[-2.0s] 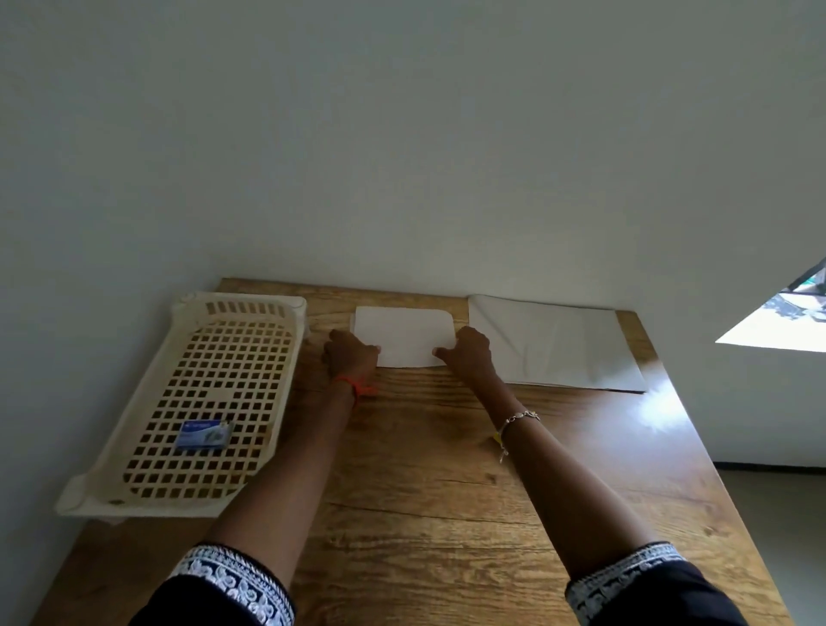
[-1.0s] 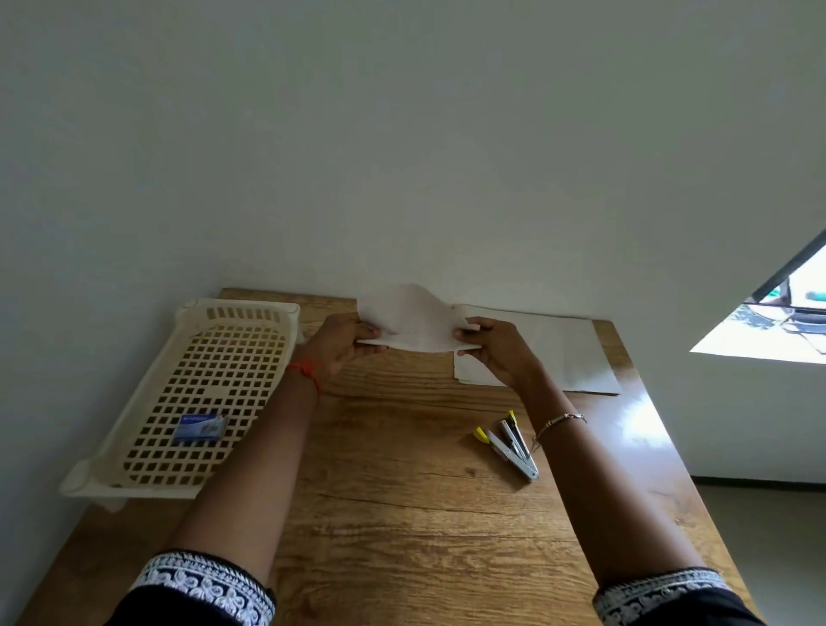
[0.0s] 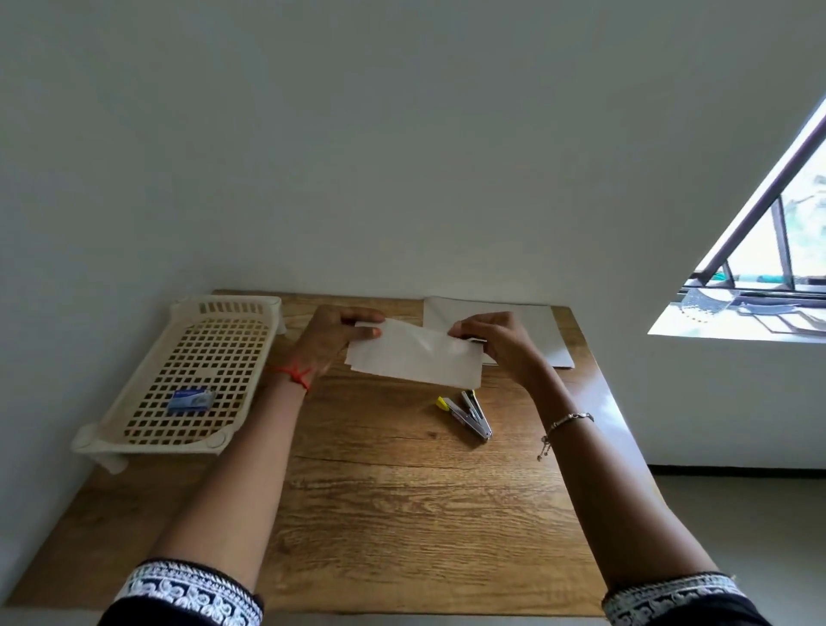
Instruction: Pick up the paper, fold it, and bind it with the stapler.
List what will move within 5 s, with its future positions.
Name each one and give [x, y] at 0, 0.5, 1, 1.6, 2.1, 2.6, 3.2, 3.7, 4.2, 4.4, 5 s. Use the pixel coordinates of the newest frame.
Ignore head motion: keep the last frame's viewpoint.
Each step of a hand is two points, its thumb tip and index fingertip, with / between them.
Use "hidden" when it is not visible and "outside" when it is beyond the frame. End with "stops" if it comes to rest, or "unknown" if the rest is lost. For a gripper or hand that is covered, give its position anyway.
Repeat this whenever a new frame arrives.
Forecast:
small white paper: [416, 354] [428, 372] [402, 359] [415, 364] [444, 326] [464, 313] [455, 309] [460, 301] [515, 276] [533, 277] [538, 297]
metal stapler with yellow tips: [470, 416] [470, 416] [470, 416] [470, 416] [470, 416] [470, 416] [457, 410] [473, 392] [542, 371] [525, 367] [505, 367]
left hand: [378, 333]/[381, 318] [408, 339]/[410, 314] [408, 318]/[394, 306] [432, 322]/[423, 307] [410, 275]/[438, 311] [439, 339]/[438, 345] [417, 331]/[418, 332] [420, 324]/[424, 328] [472, 315]/[469, 312] [482, 316]/[480, 311] [487, 325]/[483, 320]
right hand: [459, 329]/[452, 335] [426, 353]/[428, 359] [420, 376]/[427, 385] [434, 404]/[430, 407] [464, 336]/[464, 341] [471, 333]/[471, 339] [444, 422]/[460, 394] [475, 387]/[466, 367] [551, 362]/[515, 336] [546, 364]/[508, 339] [523, 363]/[489, 344]

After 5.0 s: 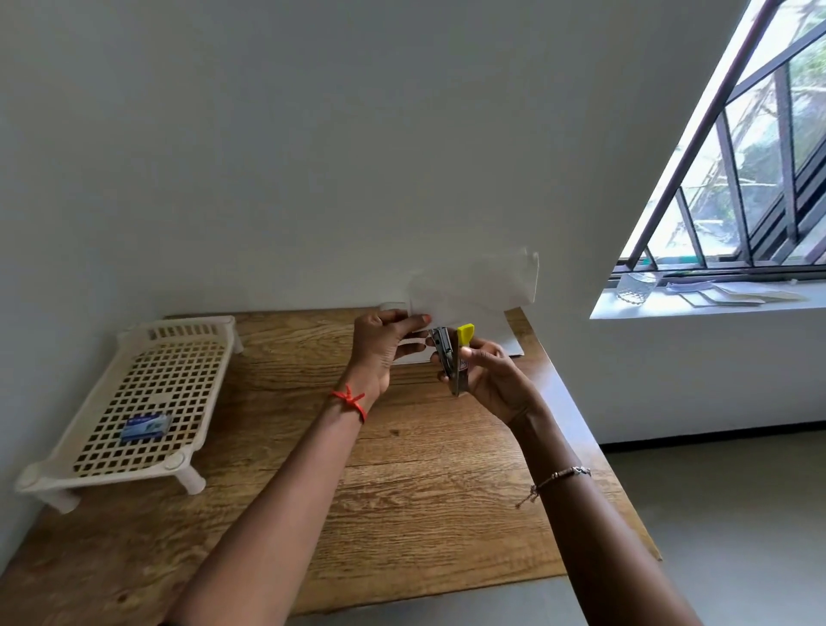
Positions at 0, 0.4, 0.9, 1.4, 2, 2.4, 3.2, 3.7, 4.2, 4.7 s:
small white paper: [472, 288] [470, 294] [472, 296] [467, 294] [445, 297] [427, 302] [357, 328] [327, 331] [319, 344] [292, 346]
metal stapler with yellow tips: [453, 358] [449, 359] [451, 360] [446, 364] [441, 366] [441, 376] [416, 338] [370, 330] [361, 330] [262, 300]
left hand: [430, 318]/[426, 314] [430, 330]/[427, 323] [436, 325]/[439, 322] [441, 328]/[434, 327] [405, 315]/[410, 326] [392, 324]/[395, 327] [326, 351]/[319, 346] [289, 350]/[289, 347] [274, 356]/[275, 355] [216, 321]/[222, 318]
right hand: [460, 347]/[433, 336] [454, 337]/[428, 335] [443, 335]/[435, 341] [434, 342]/[429, 346] [433, 337]/[423, 346] [423, 340]/[423, 352] [399, 331]/[413, 324] [361, 338]/[372, 337] [349, 343]/[371, 336] [266, 307]/[275, 309]

